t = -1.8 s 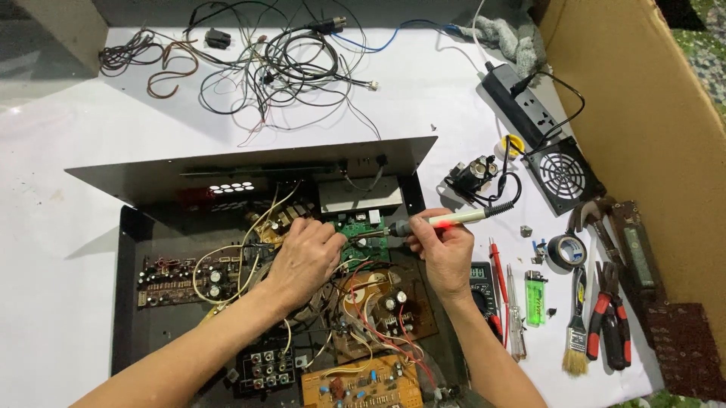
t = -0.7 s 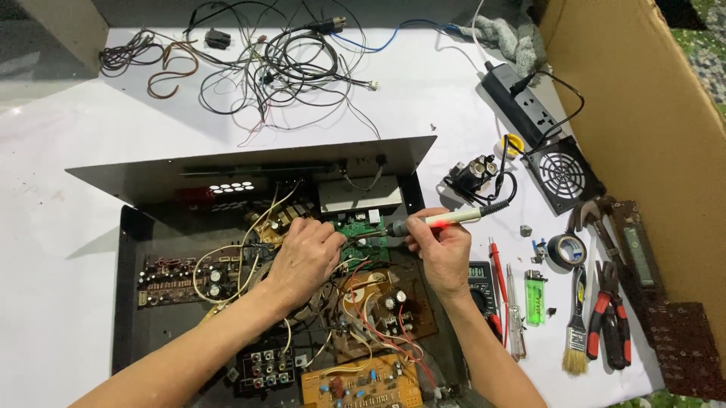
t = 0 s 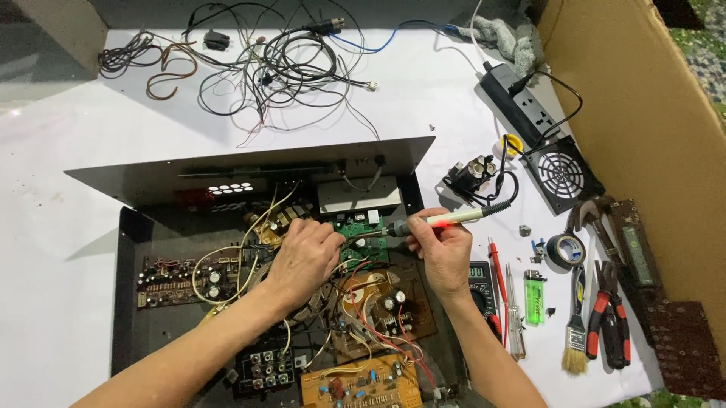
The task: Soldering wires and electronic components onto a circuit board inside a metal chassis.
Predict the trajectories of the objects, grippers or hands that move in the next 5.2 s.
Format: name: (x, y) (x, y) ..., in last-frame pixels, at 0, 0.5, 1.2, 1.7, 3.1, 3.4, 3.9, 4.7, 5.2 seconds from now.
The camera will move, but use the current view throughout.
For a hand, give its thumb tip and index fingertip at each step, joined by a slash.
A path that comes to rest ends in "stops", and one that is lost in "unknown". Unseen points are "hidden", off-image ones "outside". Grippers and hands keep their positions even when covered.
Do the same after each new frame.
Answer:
white soldering iron with red light: (438, 221) (458, 222) (458, 220) (458, 220) (437, 221) (436, 221) (438, 221) (476, 224) (468, 237)
left hand: (337, 248)/(337, 246) (334, 234)/(333, 230) (327, 248)/(321, 251) (333, 240)/(331, 239) (337, 245)/(332, 243) (337, 245)/(332, 241) (337, 245)/(332, 241) (325, 242)/(320, 236) (345, 269)/(342, 260)
right hand: (411, 218)/(410, 219) (436, 213)/(432, 218) (436, 211)/(432, 217) (434, 211)/(431, 217) (405, 220)/(407, 219) (406, 220)/(408, 219) (407, 219)/(409, 219) (454, 211)/(449, 220) (441, 230)/(439, 238)

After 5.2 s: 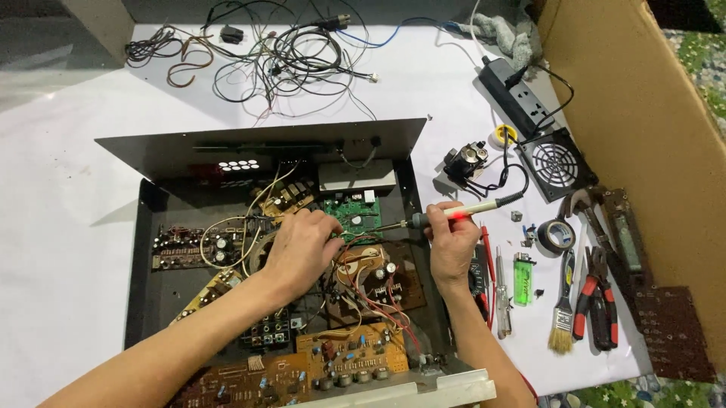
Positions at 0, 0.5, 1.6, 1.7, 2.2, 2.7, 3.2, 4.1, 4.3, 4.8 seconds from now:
white soldering iron with red light: (455, 213) (454, 212) (464, 216) (465, 215) (461, 216) (460, 216) (459, 216) (437, 222) (425, 223) (424, 223)
left hand: (339, 242)/(338, 234) (340, 241)/(339, 237) (333, 215)/(334, 213) (328, 212)/(327, 209) (365, 251)/(363, 251) (375, 261)/(360, 255) (315, 256)/(312, 252) (335, 265)/(328, 263) (335, 266)/(327, 264) (334, 265)/(333, 262)
right hand: (430, 206)/(428, 214) (430, 206)/(430, 213) (443, 206)/(439, 215) (444, 205)/(438, 214) (439, 211)/(437, 218) (439, 212)/(437, 218) (434, 208)/(429, 214) (414, 220)/(413, 227) (395, 226)/(397, 231) (394, 227)/(395, 233)

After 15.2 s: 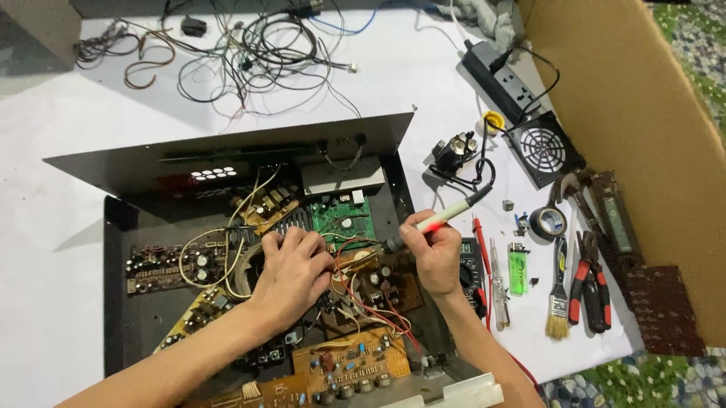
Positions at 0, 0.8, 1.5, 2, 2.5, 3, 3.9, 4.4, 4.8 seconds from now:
white soldering iron with red light: (429, 224) (423, 227) (461, 222) (453, 225) (452, 226) (463, 226) (473, 224) (472, 223) (465, 222)
left hand: (328, 276)/(325, 274) (328, 274)/(324, 276) (340, 256)/(340, 256) (356, 275)/(347, 272) (353, 273)/(344, 274) (355, 262)/(356, 252) (357, 249)/(355, 244) stops
right hand: (400, 228)/(399, 233) (390, 232)/(391, 234) (435, 218)/(432, 226) (427, 224)/(424, 232) (426, 223)/(424, 231) (439, 219)/(433, 229) (452, 216)/(444, 223) (450, 215)/(444, 224) (442, 214)/(436, 221)

